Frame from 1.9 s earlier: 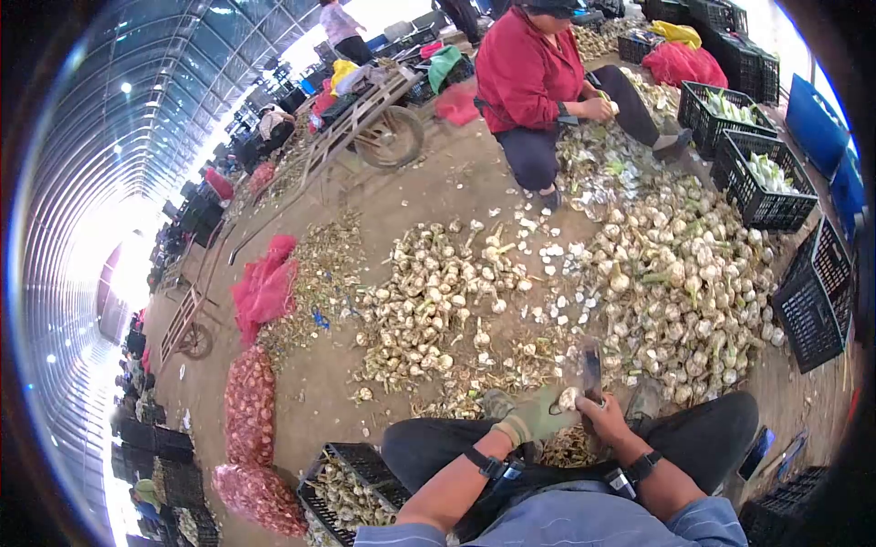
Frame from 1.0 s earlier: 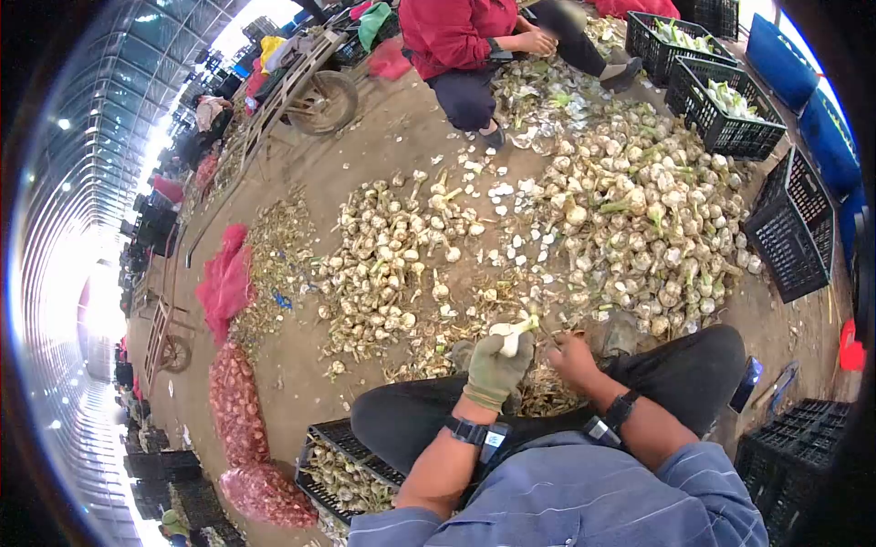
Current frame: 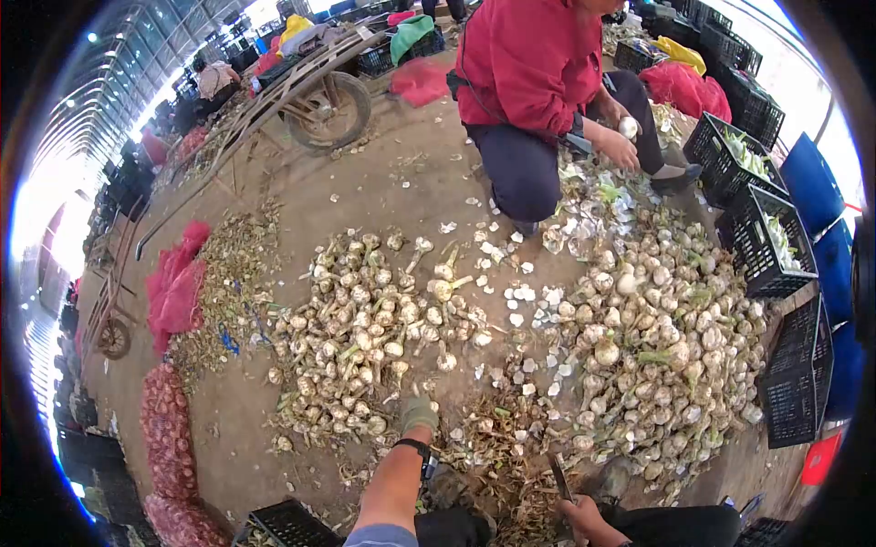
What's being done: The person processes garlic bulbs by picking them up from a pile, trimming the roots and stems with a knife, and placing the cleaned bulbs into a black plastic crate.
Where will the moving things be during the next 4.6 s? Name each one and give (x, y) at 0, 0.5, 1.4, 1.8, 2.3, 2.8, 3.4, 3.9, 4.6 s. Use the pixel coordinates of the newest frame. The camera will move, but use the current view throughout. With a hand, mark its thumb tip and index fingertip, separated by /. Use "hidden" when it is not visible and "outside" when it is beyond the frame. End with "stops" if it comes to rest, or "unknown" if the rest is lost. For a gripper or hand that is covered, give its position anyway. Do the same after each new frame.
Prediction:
knife: (560, 480) (556, 486) outside outside (572, 514) (560, 508) (576, 528) (563, 492) (567, 474)
garlic bulb: (430, 406) (487, 438) outside (533, 546) outside outside (525, 539) (556, 515) hidden
left hand: (434, 414)/(424, 393) (498, 444)/(478, 408) outside outside/(540, 542) outside outside/(522, 529) (536, 534)/(530, 519) (562, 502)/(559, 490) (446, 368)/(426, 362)
right hand: (559, 502)/(561, 509) (556, 517)/(562, 517) outside outside (568, 528)/(574, 520) (564, 534)/(568, 522) outside/(567, 542) (558, 521)/(564, 513) (565, 500)/(563, 504)

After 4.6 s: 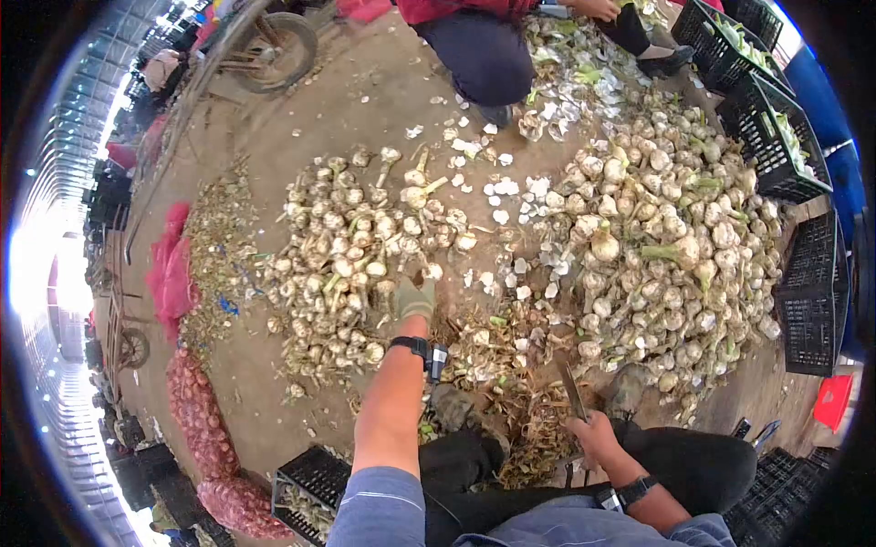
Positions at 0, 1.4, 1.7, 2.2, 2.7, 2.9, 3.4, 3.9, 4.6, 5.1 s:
knife: (571, 391) (584, 456) (580, 501) (591, 449) (549, 486) (548, 478) (575, 429) (581, 414) (615, 414) (609, 453)
garlic bulb: hidden (533, 506) (547, 494) (560, 486) (539, 470) (540, 474) (695, 368) hidden hidden hidden
garlic bulb: hidden hidden hidden hidden hidden hidden hidden hidden (567, 440) (570, 480)
left hand: (430, 281)/(409, 278) (552, 492)/(550, 476) (557, 487)/(560, 470) (571, 501)/(559, 468) (552, 483)/(552, 466) (552, 486)/(554, 471) (650, 411)/(645, 381) (481, 347)/(471, 321) (578, 450)/(575, 419) (572, 497)/(570, 470)
right hand: (570, 422)/(569, 425) (580, 471)/(586, 462) (561, 518)/(572, 492) (584, 483)/(576, 472) (566, 501)/(582, 489) (565, 492)/(581, 480) (570, 446)/(581, 444) (580, 435)/(582, 429) (597, 445)/(589, 443) (594, 488)/(586, 477)

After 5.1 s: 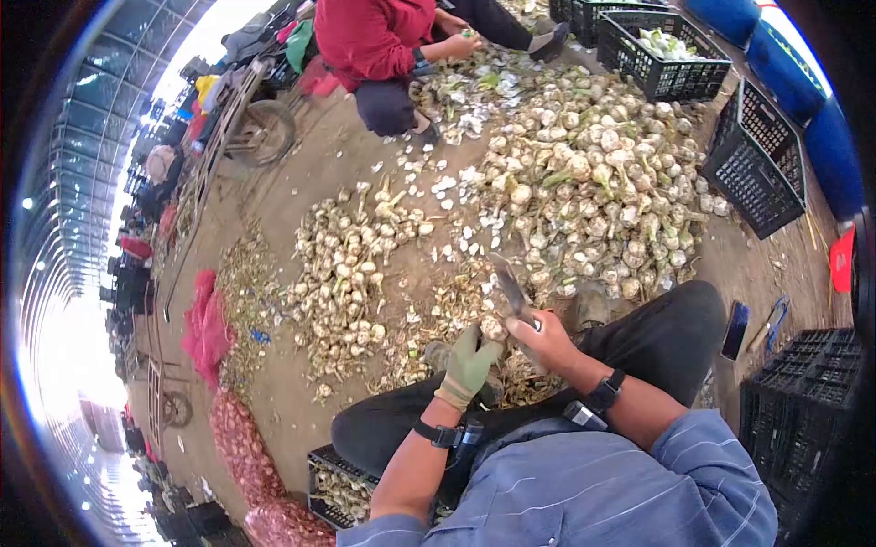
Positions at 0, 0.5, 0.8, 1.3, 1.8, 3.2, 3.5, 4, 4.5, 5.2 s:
knife: (513, 294) (486, 343) (523, 326) (530, 295) (510, 331) (505, 316) (503, 314) (483, 326) (476, 359) (520, 325)
garlic bulb: (493, 328) (470, 335) (465, 332) (462, 335) (481, 352) hidden hidden hidden hidden hidden
garlic bulb: hidden hidden hidden hidden hidden hidden (382, 324) (460, 322) (469, 340) (464, 339)
left hand: (497, 340)/(494, 324) (477, 345)/(485, 338) (466, 341)/(481, 342) (489, 339)/(486, 331) (483, 328)/(485, 325) (367, 333)/(362, 332) (386, 314)/(392, 310) (459, 342)/(474, 315) (480, 361)/(480, 341) (472, 353)/(475, 345)
right hand: (511, 325)/(511, 328) (509, 358)/(520, 348) (522, 339)/(529, 333) (507, 330)/(519, 324) (512, 339)/(518, 337) (512, 335)/(524, 340) (512, 335)/(522, 339) (499, 345)/(507, 337) (502, 372)/(513, 360) (520, 337)/(535, 336)

